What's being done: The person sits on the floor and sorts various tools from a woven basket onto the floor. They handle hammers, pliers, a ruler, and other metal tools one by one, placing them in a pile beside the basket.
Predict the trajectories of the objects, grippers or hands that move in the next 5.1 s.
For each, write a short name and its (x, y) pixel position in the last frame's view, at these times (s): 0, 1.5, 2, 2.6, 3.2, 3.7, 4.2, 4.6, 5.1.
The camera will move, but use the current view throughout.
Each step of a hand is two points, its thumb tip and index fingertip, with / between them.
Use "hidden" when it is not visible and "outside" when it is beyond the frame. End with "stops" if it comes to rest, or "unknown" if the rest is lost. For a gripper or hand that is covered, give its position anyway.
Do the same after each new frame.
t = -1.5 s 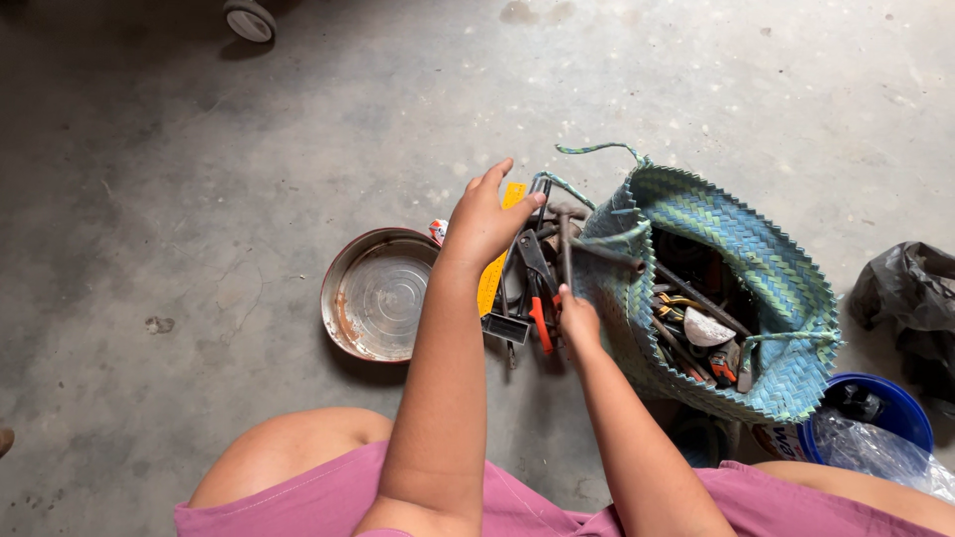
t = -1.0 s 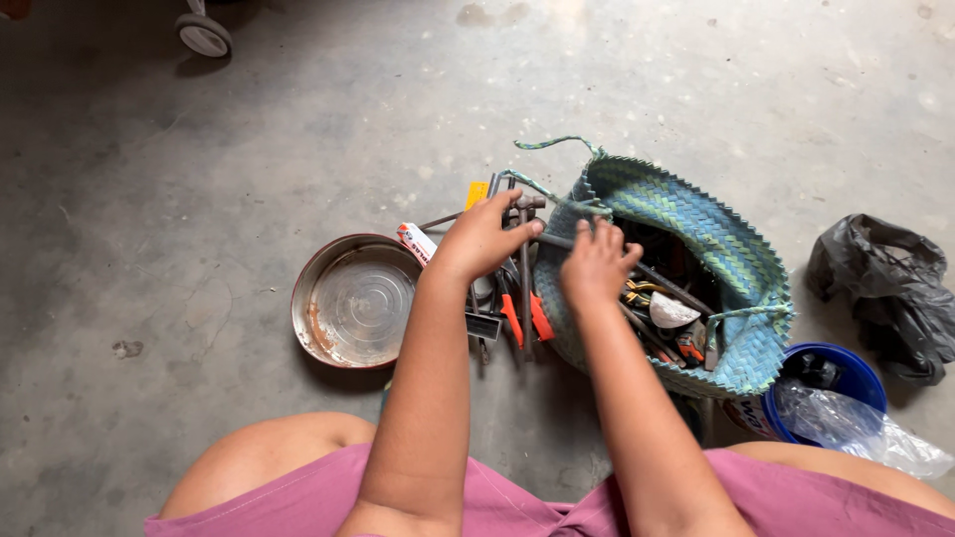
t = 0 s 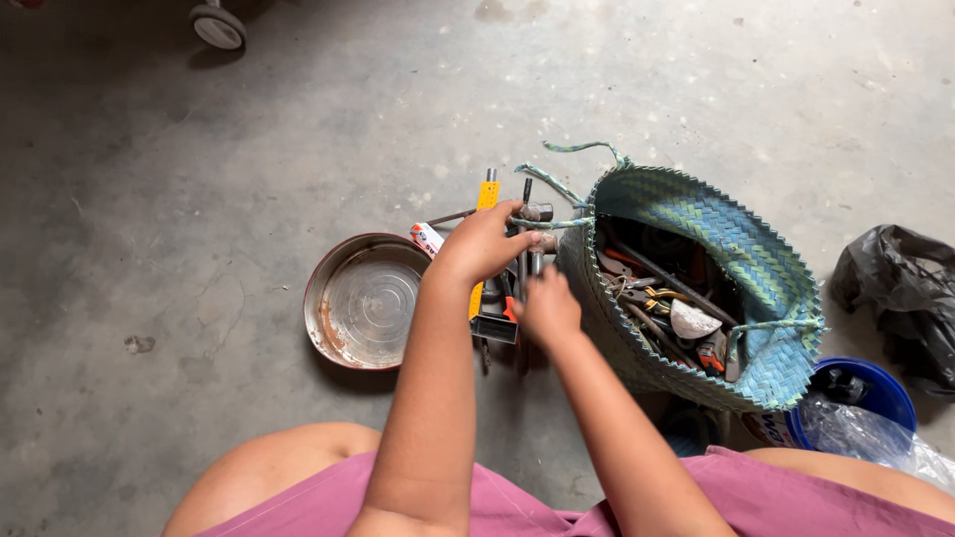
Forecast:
blue-green woven basket: (694, 289) (714, 339) (680, 311) (684, 300) (686, 312) (699, 331) (699, 331) (690, 308) (675, 299)
hooked iron crowbar: (675, 283) (675, 283) (675, 283) (675, 283) (638, 280) (650, 215) (515, 264) (496, 299) (510, 292)
left hand: (538, 238)/(520, 203) (653, 322)/(642, 277) (614, 335)/(621, 311) (595, 339)/(591, 296) (606, 331)/(605, 299) (652, 258)/(656, 229) (529, 257)/(522, 240) (507, 287)/(501, 275) (503, 284)/(495, 260)
right hand: (517, 305)/(528, 297) (750, 293)/(764, 281) (598, 353)/(596, 342) (673, 330)/(695, 300) (655, 313)/(675, 324) (701, 290)/(661, 313) (601, 292)/(595, 288) (573, 319)/(595, 299) (631, 269)/(623, 273)

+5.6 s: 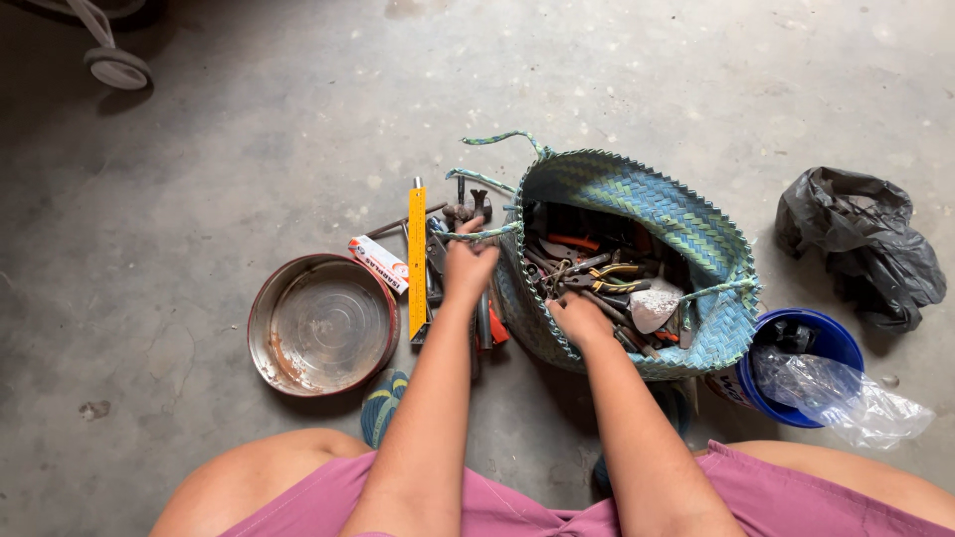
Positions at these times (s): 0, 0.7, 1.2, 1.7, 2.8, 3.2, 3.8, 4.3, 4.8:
long thin metal file: hidden hidden hidden (581, 288) (584, 202) (421, 252) (428, 250) (417, 251) (417, 251)
left hand: (497, 249)/(481, 220) (520, 304)/(536, 229) (528, 301)/(505, 248) (529, 303)/(503, 251) (530, 217)/(553, 221) (441, 256)/(441, 259) (476, 295)/(446, 276) (522, 240)/(490, 212) (519, 271)/(522, 220)
right hand: (549, 304)/(565, 301) (578, 321)/(599, 305) (578, 308)/(602, 291) (586, 302)/(598, 293) (602, 176)/(562, 204) (515, 274)/(541, 251) (508, 292)/(533, 263) (486, 328)/(514, 278) (613, 320)/(645, 298)

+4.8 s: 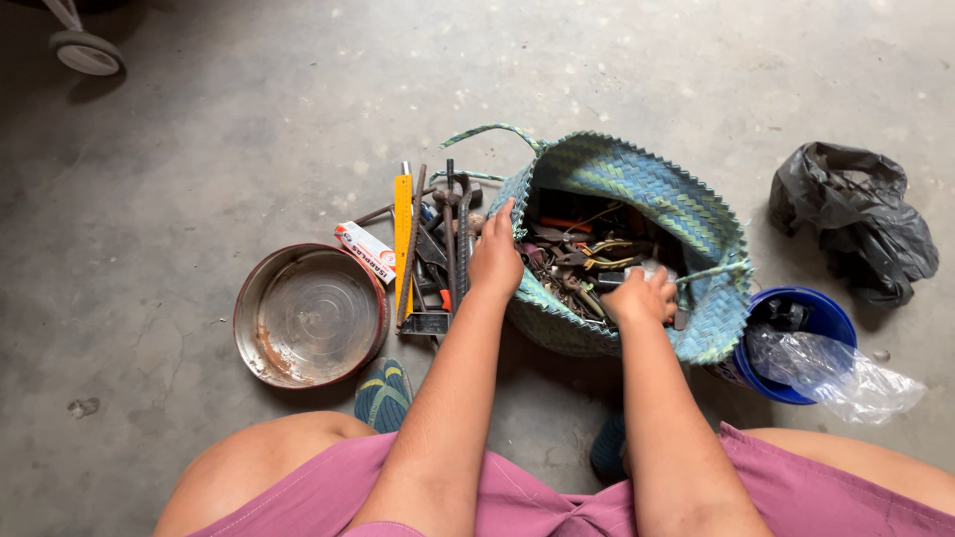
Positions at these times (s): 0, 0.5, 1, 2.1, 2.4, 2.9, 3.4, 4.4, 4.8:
cement-stained trowel: (657, 274) (654, 266) (670, 234) (437, 244) (431, 255) (387, 260) stops
orange and black tape measure: hidden hidden (660, 299) (660, 299) (660, 299) (660, 299) (664, 294) (671, 285) (670, 239)
left hand: (507, 254)/(509, 202) (505, 257)/(507, 202) (514, 244)/(477, 198) (448, 262)/(464, 269) (466, 280)/(478, 281) (480, 228)/(429, 216) (601, 279)/(621, 228) (588, 310)/(584, 271) (585, 296)/(575, 259)
right hand: (604, 299)/(635, 275) (640, 279)/(646, 268) (708, 219)/(702, 214) (540, 214)/(543, 208) (562, 243)/(570, 236) (546, 275)/(556, 269) (638, 300)/(678, 272) (653, 291)/(685, 293) (685, 250)/(667, 251)

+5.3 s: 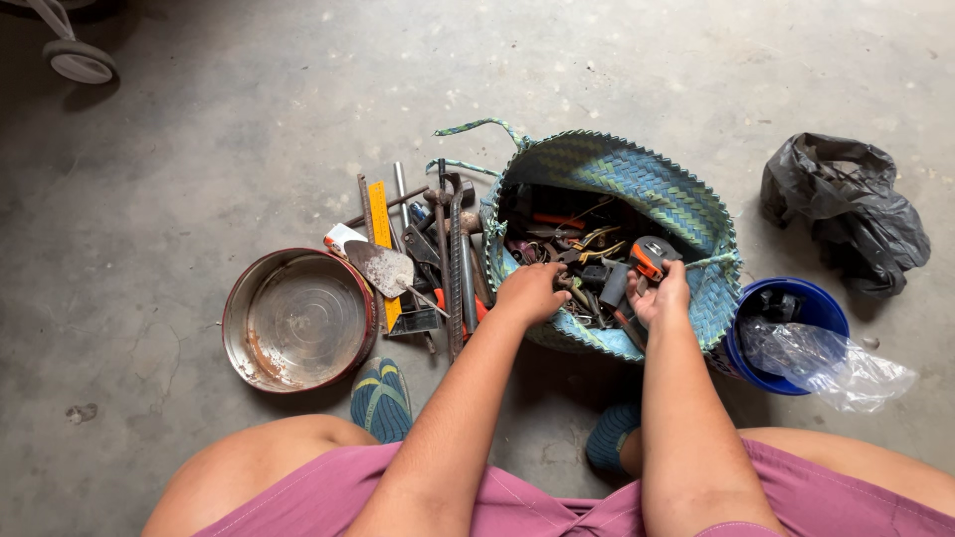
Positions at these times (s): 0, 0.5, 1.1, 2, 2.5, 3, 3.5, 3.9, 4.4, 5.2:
orange and black tape measure: (654, 258) (626, 212) (430, 230) (403, 263) (394, 279) stops
rusty metal chisel: hidden (596, 247) (428, 193) (426, 268) stops
gray T-shaped pipe fitting: hidden hidden hidden hidden hidden hidden hidden (628, 298) (601, 267) (708, 145)
flat rusty file with red handle: (628, 328) (628, 328) (628, 328) (628, 328) (628, 328) (623, 331) (619, 333) (616, 334) (623, 315) (660, 258)
left hand: (568, 296)/(562, 265) (557, 244)/(556, 229) (454, 228)/(439, 205) (417, 261)/(387, 256) (506, 237)/(469, 208) (499, 277)/(508, 213) (506, 276)/(511, 213) (504, 276)/(509, 212) (498, 277)/(508, 211) (532, 220)/(506, 177)
right hand: (667, 259)/(646, 261) (637, 217)/(615, 215) (457, 239)/(475, 216) (539, 262)/(544, 260) (519, 282)/(526, 276) (597, 310)/(644, 299) (590, 321)/(629, 309) (597, 320)/(604, 310) (601, 297)/(607, 276) (663, 199)/(672, 152)

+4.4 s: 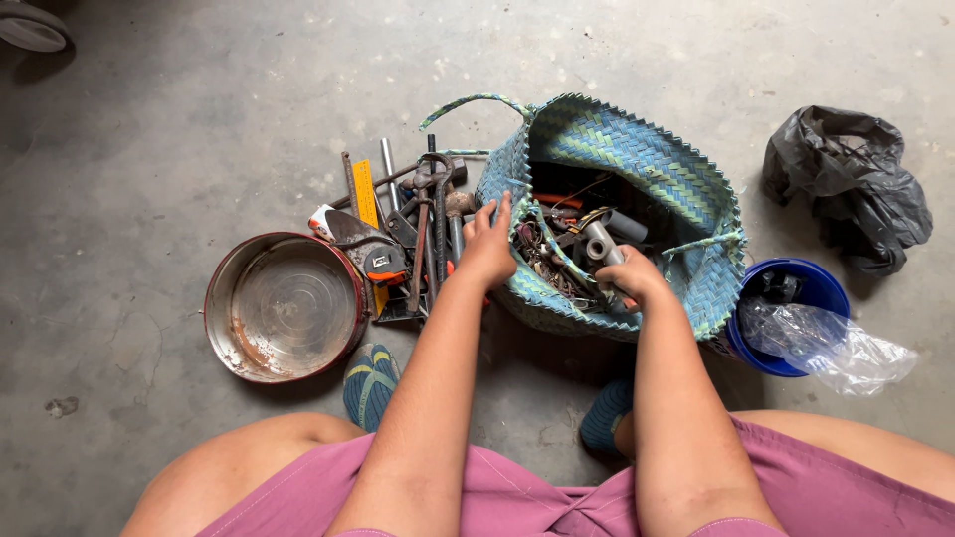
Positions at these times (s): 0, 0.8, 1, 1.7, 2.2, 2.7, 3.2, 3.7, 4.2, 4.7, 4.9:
blue-green woven basket: (612, 221) (625, 245) (625, 245) (625, 245) (625, 245) (625, 245) (625, 245) (625, 245) (615, 224) (604, 210) (602, 208)
gray T-shaped pipe fitting: (601, 248) (737, 137) (618, 151) (485, 230) (480, 240) (474, 236) (432, 240) (467, 251) stops
flat rusty file with red handle: (627, 300) (688, 240) (592, 265) (433, 261) (442, 253) hidden hidden hidden (415, 268) stops
left hand: (496, 262)/(505, 192) (533, 203)/(504, 159) (573, 223)/(585, 189) (448, 279)/(436, 258) (455, 287)/(446, 262) (446, 228)/(464, 219) (415, 232)/(417, 215) (484, 222)/(447, 201) (507, 215)/(489, 185) (506, 210)/(512, 158) (505, 210)/(510, 160)
right hand: (602, 279)/(607, 257) (680, 185)/(691, 132) (585, 193)/(592, 154) (486, 249)/(504, 235) (482, 253)/(501, 229) (473, 254)/(484, 232) (562, 198)/(559, 188) (557, 268)/(558, 264) (583, 245)/(604, 214) (565, 265)/(599, 215) (566, 266)/(601, 222)

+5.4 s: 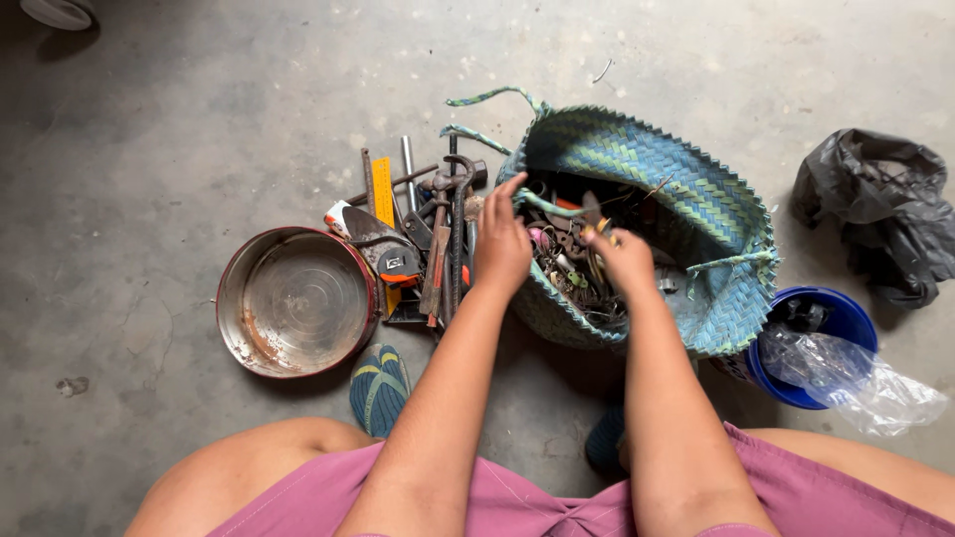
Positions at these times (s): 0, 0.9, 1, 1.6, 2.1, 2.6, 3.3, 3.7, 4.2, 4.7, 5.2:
blue-green woven basket: (637, 234) (636, 236) (636, 236) (636, 236) (636, 236) (625, 245) (654, 270) (673, 306) (694, 377) stops
yellow and black pliers: (600, 225) (441, 224) (444, 238) (451, 261) hidden hidden hidden (473, 329) stops
orange-handled pruning shears bunched with rusty pincers: hidden (589, 229) (589, 229) (589, 229) (586, 233) (584, 237) (606, 213) (639, 255) (799, 260) (680, 282) (828, 237)
left hand: (517, 222)/(520, 173) (443, 202)/(427, 212) (460, 230)/(434, 229) (459, 252)/(437, 242) (488, 226)/(469, 196) (504, 214)/(497, 184) (518, 209)/(481, 182) (574, 237)/(532, 189) (672, 249)/(686, 241) (532, 161)/(562, 142) (667, 238)/(656, 209)
right hand: (587, 236)/(597, 245) (619, 200)/(626, 196) (611, 244)/(633, 234) (592, 275)/(635, 229) (590, 285)/(639, 228) (590, 278)/(612, 252) (618, 255)/(625, 229) (669, 280)/(670, 239) (743, 288)/(739, 232) (673, 282)/(668, 266) (757, 249)/(752, 219)

